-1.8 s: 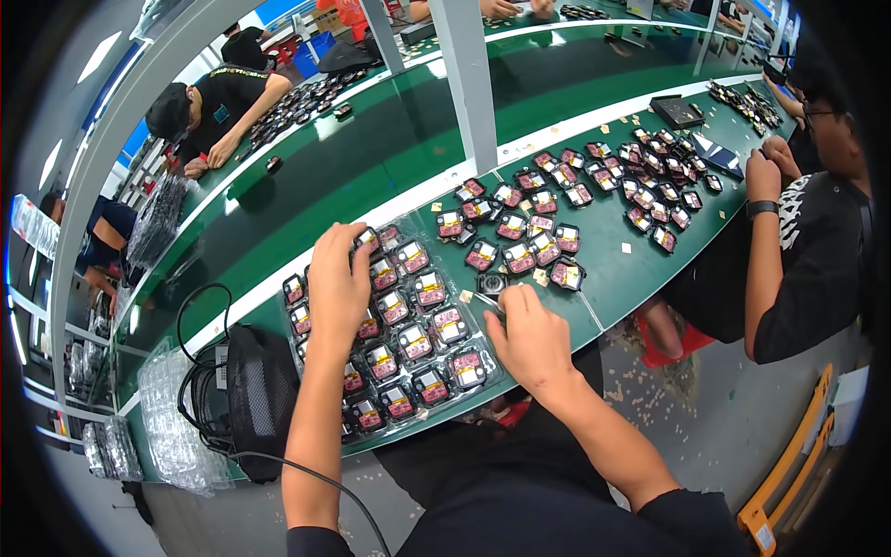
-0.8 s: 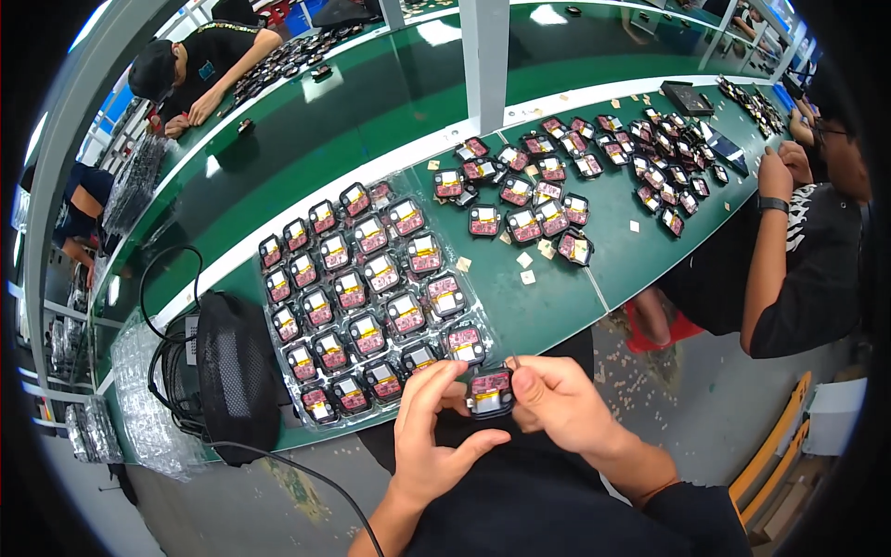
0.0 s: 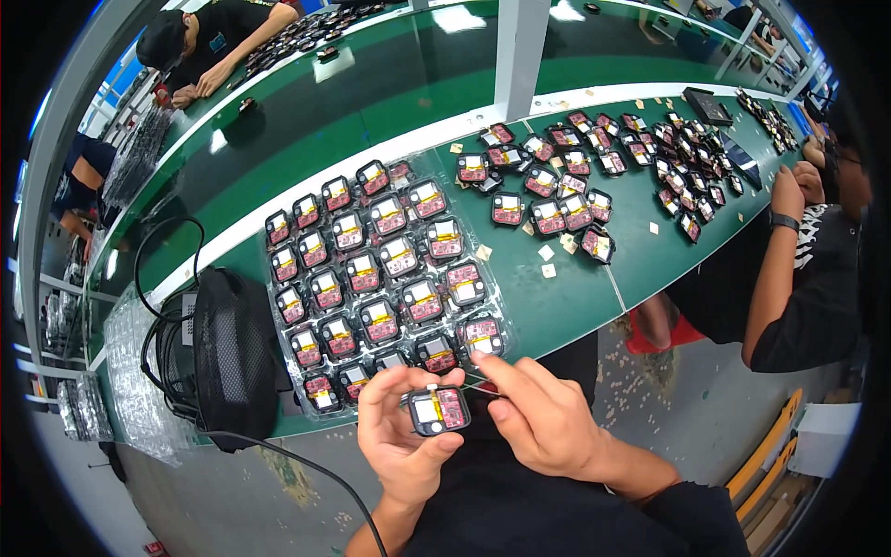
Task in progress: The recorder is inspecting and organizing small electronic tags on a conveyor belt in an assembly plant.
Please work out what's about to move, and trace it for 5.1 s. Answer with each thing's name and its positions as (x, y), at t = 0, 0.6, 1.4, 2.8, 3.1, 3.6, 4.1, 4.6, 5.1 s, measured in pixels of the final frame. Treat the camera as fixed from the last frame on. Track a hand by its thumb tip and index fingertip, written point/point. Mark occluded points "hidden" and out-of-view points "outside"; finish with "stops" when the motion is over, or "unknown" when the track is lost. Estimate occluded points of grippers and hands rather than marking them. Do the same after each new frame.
small black electronic tag: (439, 409) (452, 411) (454, 408) (400, 164) (410, 168) stops
metal tweezers: (480, 390) (473, 391) (471, 390) (583, 265) (577, 263) (532, 272) (553, 289) stops
clear plastic tray: (142, 376) (142, 376) (142, 376) (142, 376) (142, 376) (142, 376) (142, 376) (141, 381) (135, 311)
left hand: (460, 441)/(405, 369) (473, 443)/(427, 380) (472, 435)/(428, 378) (399, 162)/(397, 140) (408, 165)/(398, 148) (451, 344)/(449, 307) (207, 433)/(209, 435) (157, 418)/(151, 420) (157, 496)/(158, 502)
right hand: (487, 409)/(479, 361) (500, 400)/(487, 377) (504, 396)/(486, 375) (581, 278)/(596, 252) (571, 280)/(591, 254) (552, 288)/(547, 270) unknown

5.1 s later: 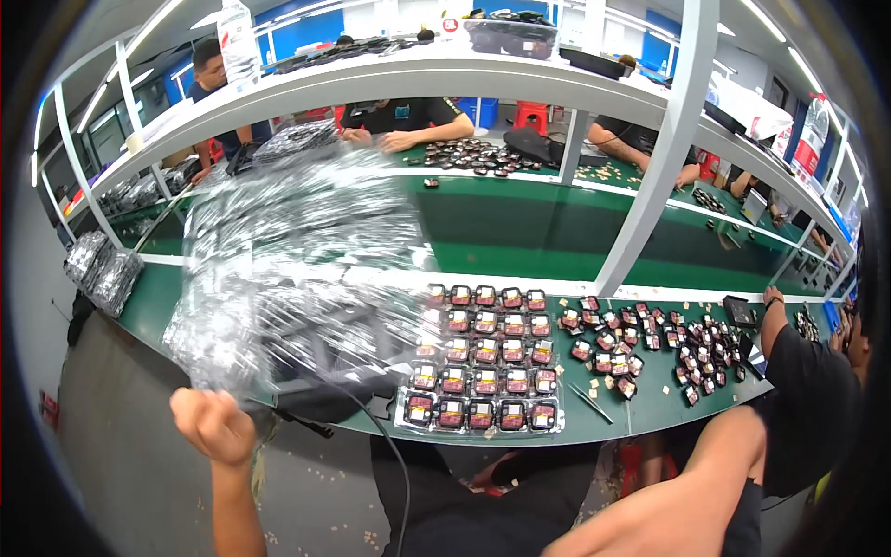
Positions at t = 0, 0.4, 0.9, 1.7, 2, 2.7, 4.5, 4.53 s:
clear plastic tray: (306, 272) (525, 367) (543, 364) (495, 363) (495, 356) stops
left hand: (214, 396)/(219, 400) (415, 471)/(424, 480) (355, 425)/(361, 420) (481, 437)/(471, 403) (477, 419)/(462, 383) (470, 430)/(462, 390) (531, 469)/(523, 428) (532, 469)/(524, 427)
right hand: outside (632, 392)/(650, 351) (638, 411)/(635, 399) (532, 452)/(528, 427) (549, 458)/(545, 432) (561, 473)/(556, 490) (538, 463)/(546, 433) (540, 463)/(545, 434)

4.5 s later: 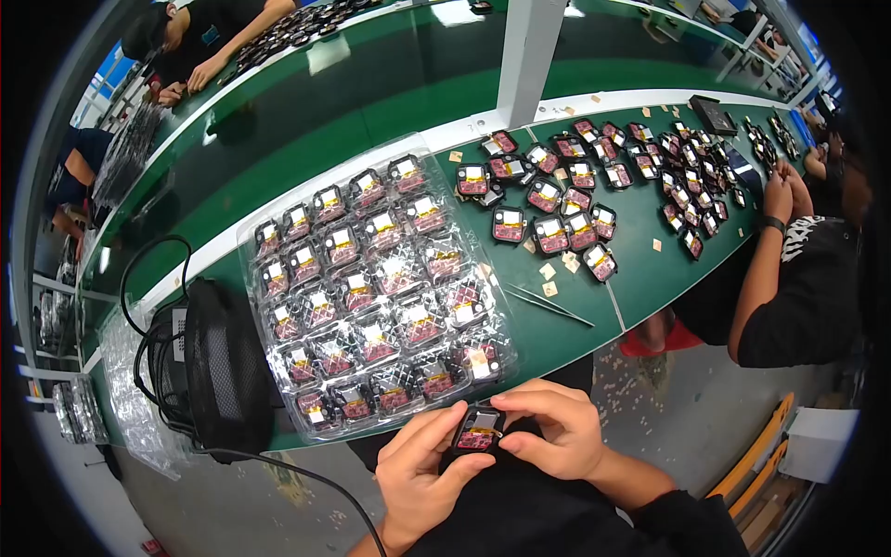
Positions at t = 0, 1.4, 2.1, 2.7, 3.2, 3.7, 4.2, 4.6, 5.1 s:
metal tweezers: (551, 306) (557, 352) (480, 412) (484, 415) (485, 417) (483, 416) (518, 362) (481, 352) (519, 309)
small black electronic tag: (479, 429) (454, 437) (458, 437) (459, 439) (460, 440) (462, 438) (486, 366) (474, 365) (469, 353)
left hand: (489, 455)/(455, 400) (445, 468)/(434, 391) (465, 470)/(437, 404) (470, 466)/(440, 405) (475, 468)/(443, 403) (475, 465)/(442, 406) (463, 418)/(434, 383) (428, 407)/(424, 390) (430, 405)/(424, 388)
right hand: (498, 441)/(491, 399) (567, 362)/(565, 343) (511, 423)/(495, 403) (504, 420)/(497, 406) (508, 418)/(500, 406) (508, 413)/(500, 401) (511, 361)/(507, 341) (485, 352)/(474, 333) (494, 355)/(477, 330)

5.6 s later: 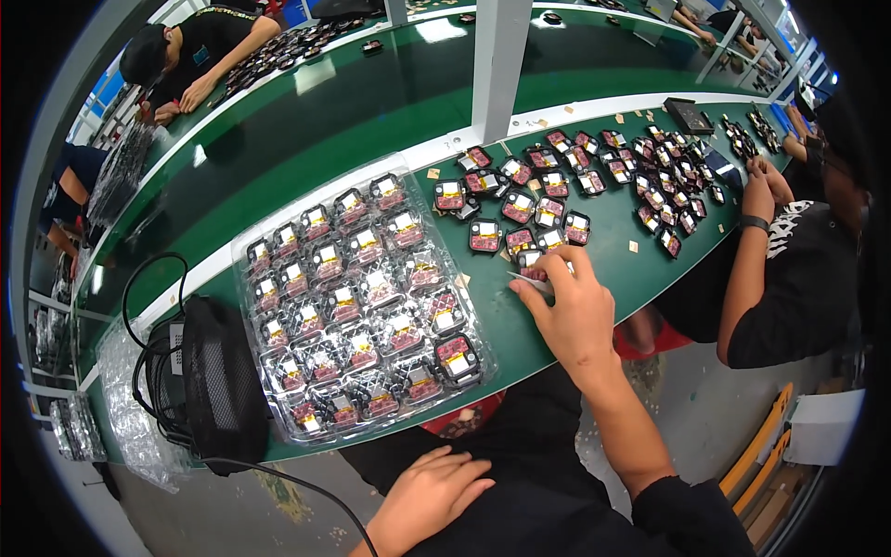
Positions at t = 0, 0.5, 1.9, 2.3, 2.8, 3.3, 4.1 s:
metal tweezers: (529, 280) (508, 476) (452, 425) (454, 426) (592, 299) (579, 340) (465, 427)
small black electronic tag: (535, 266) (449, 442) (430, 448) (428, 452) (420, 379) stops
small black electronic tag: (573, 271) (573, 271) (573, 271) (573, 271) (584, 277) (549, 324) (439, 456)
left hand: (490, 490)/(487, 464) (449, 490)/(425, 409) (432, 484)/(406, 409) (440, 484)/(406, 419) (446, 402)/(430, 385) (423, 398)/(423, 384) (430, 481)/(418, 412)
right hand: (521, 287)/(538, 264) (467, 473)/(472, 423) (475, 428)/(464, 416) (488, 419)/(469, 407) (577, 308)/(594, 281) (545, 345)/(566, 318) (485, 436)/(474, 415)

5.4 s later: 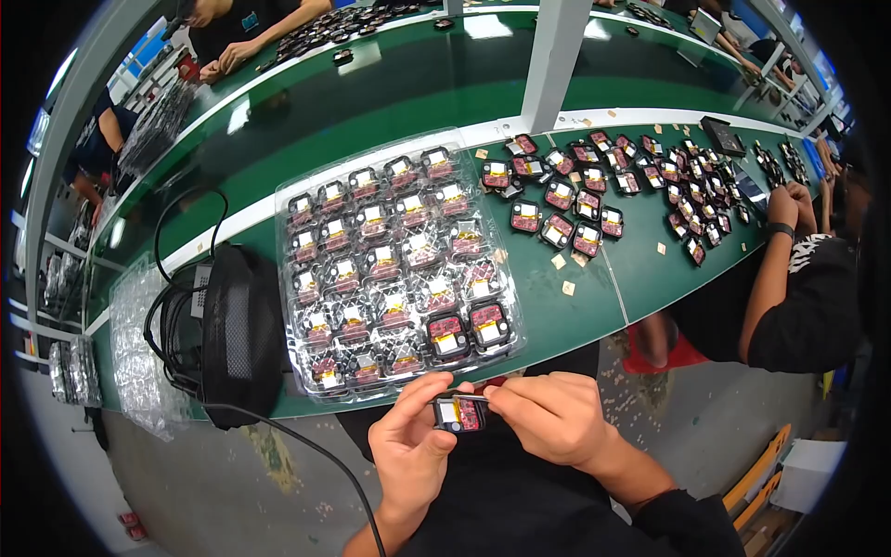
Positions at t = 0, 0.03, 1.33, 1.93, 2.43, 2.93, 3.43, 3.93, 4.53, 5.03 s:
metal tweezers: (473, 397) (476, 398) (590, 294) (590, 296) (585, 312) (537, 399) (477, 391) (461, 390) stops
small black electronic tag: (458, 414) (459, 416) (406, 346) stops
small black electronic tag: (588, 240) (588, 240) (581, 269) (582, 269) (568, 280) (492, 351) (432, 400) (441, 402) stops
left hand: (449, 444)/(442, 381) (449, 444)/(442, 382) (406, 375)/(412, 368) (424, 374)/(425, 366) (409, 370)/(394, 346) (412, 373)/(395, 345) (439, 442)/(424, 370) (451, 440)/(420, 375) (455, 438)/(425, 374) (455, 433)/(427, 367)
right hand: (501, 405)/(498, 390) (502, 404)/(499, 389) (575, 293)/(589, 279) (575, 296)/(588, 279) (562, 311)/(580, 285) (490, 392)/(510, 349) (460, 443)/(474, 379) (476, 400)/(481, 383) stops

